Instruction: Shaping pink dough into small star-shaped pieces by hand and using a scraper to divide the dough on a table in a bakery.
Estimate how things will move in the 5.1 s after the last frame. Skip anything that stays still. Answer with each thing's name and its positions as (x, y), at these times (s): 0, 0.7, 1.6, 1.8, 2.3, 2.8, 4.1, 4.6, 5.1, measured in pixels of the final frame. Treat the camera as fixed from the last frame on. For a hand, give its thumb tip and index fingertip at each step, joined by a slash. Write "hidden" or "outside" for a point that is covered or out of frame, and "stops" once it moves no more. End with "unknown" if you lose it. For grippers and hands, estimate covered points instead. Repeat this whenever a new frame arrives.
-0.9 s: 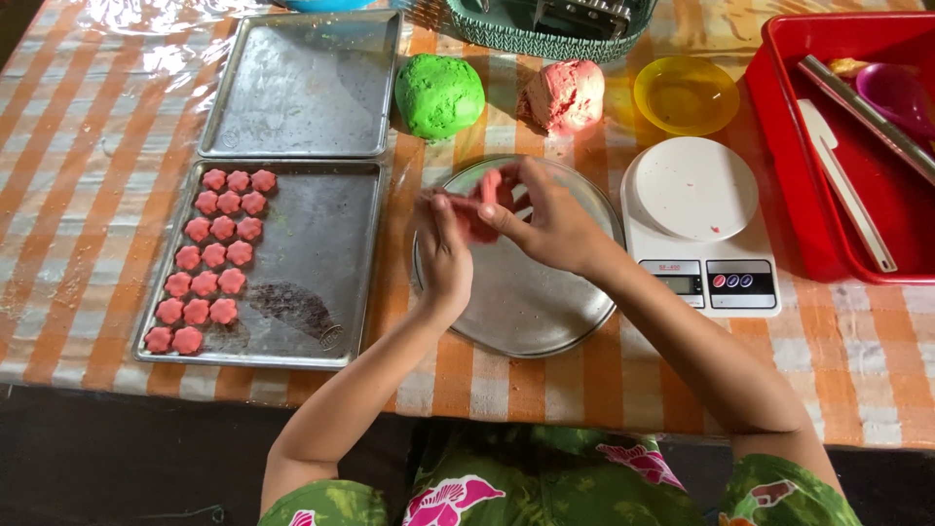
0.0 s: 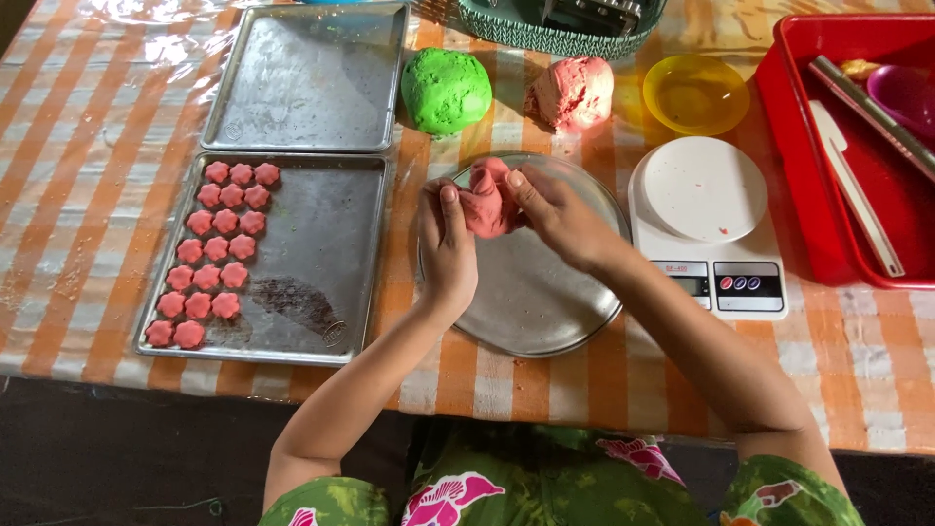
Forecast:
small lump of pink dough: (491, 200) (499, 200) (501, 200) (514, 201) (504, 218) (485, 242) hidden hidden (498, 232)
left hand: (443, 189)/(456, 196) (445, 194)/(456, 183) (522, 217)/(495, 160) (510, 208)/(499, 156) (505, 211)/(513, 182) (457, 194)/(478, 220) (510, 217)/(529, 196) (487, 213)/(502, 168) (471, 214)/(477, 167)
right hand: (505, 172)/(497, 207) (528, 164)/(515, 189) (516, 173)/(514, 160) (535, 157)/(518, 155) (497, 190)/(496, 187) (486, 236)/(486, 234) (514, 188)/(503, 155) (502, 192)/(478, 190) (511, 188)/(498, 150)

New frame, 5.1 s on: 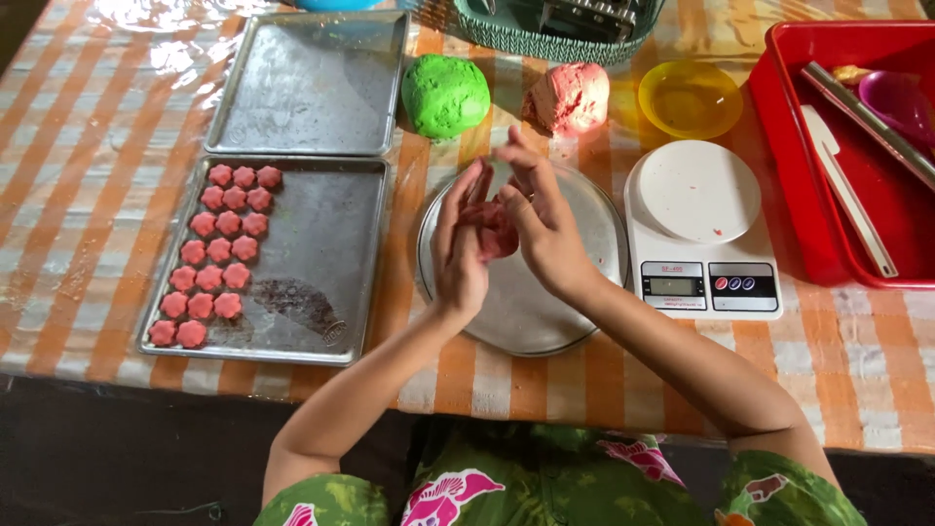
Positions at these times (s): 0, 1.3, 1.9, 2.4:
small lump of pink dough: (495, 231) hidden hidden (491, 268)
left hand: (469, 213)/(475, 167) (487, 193)/(497, 168) (462, 204)/(507, 182) (453, 211)/(465, 173)
right hand: (508, 188)/(495, 151) (457, 248)/(462, 213) (484, 214)/(500, 265) (491, 212)/(482, 259)

